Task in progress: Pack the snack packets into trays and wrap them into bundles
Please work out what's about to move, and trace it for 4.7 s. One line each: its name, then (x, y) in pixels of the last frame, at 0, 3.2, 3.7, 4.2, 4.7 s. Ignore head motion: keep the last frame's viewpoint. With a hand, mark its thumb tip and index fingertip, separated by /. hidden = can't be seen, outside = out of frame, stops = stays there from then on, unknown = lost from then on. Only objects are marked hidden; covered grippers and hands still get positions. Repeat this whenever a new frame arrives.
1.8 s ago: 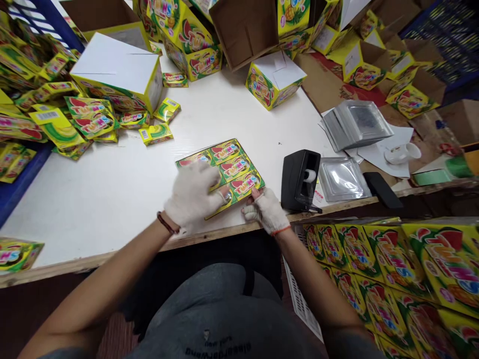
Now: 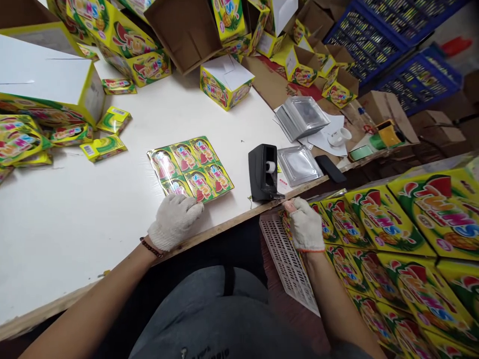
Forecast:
filled, wrapped snack tray: (190, 173) outside hidden hidden hidden
open yellow cardboard tray: (226, 81) (226, 81) (226, 81) (211, 76) (213, 79)

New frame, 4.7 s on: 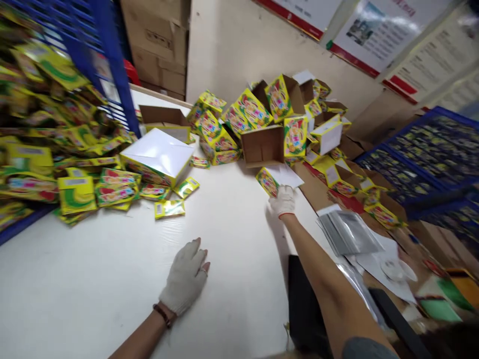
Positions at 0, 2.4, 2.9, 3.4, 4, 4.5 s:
open yellow cardboard tray: (278, 179) (205, 325) (177, 357) outside outside outside
yellow-green snack packet: hidden outside outside (113, 292) stops
left hand: (202, 266)/(204, 260) (104, 279)/(107, 261) outside unknown
right hand: (270, 199)/(276, 191) (200, 311)/(190, 274) unknown

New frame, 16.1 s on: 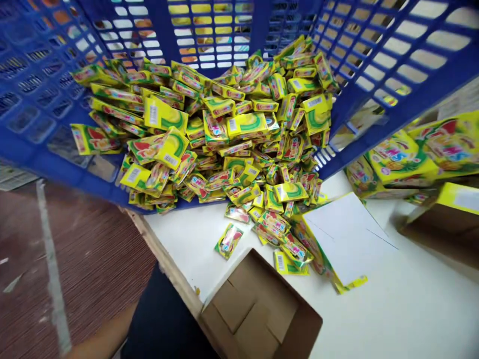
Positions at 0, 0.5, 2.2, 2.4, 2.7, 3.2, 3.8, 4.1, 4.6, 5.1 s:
open yellow cardboard tray: (260, 314) (260, 314) (260, 314) (260, 314) (268, 324) outside stops
yellow-green snack packet: (228, 240) (228, 240) (228, 240) (228, 240) (228, 240) (236, 240) (272, 302) (249, 289) (252, 295) (252, 295)
small stack of snack packets: hidden outside outside outside (247, 319) (236, 322) (238, 319) stops
yellow-green snack packet: hidden hidden hidden hidden (280, 227) (280, 227) (280, 227) (283, 226) (291, 284) (262, 282)

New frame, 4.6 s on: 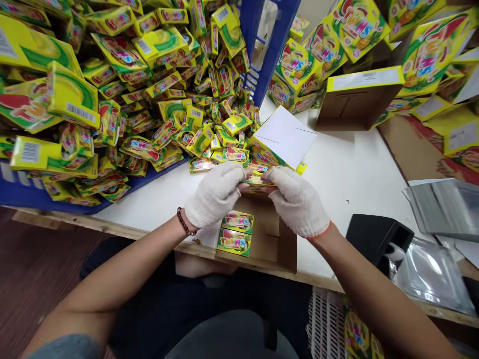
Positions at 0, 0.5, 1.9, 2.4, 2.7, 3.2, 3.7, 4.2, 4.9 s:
yellow-green snack packet: (256, 177) (240, 202) (246, 201) stops
yellow-green snack packet: (235, 155) (235, 155) (264, 247) (268, 246) stops
yellow-green snack packet: hidden (260, 169) (260, 169) (264, 166) (287, 201) (272, 222) (266, 224) (272, 225) (272, 225)
yellow-green snack packet: hidden (260, 179) (260, 179) (260, 179) (260, 179) (260, 179) (271, 155) (280, 205) (265, 206)
left hand: (240, 180)/(248, 168) (237, 193)/(241, 185) (247, 194)/(247, 189) (258, 170)/(263, 161) (273, 205)/(282, 187) (260, 170)/(262, 163) (270, 161)/(270, 154) (254, 216)/(251, 217) (254, 233)/(253, 226)
right hand: (269, 189)/(258, 179) (255, 205)/(246, 199) (278, 259)/(268, 245) (267, 231)/(262, 229) (294, 196)/(287, 188) (288, 222)/(277, 213) (272, 224)/(267, 221) (290, 203)/(280, 201) (278, 206)/(271, 204)

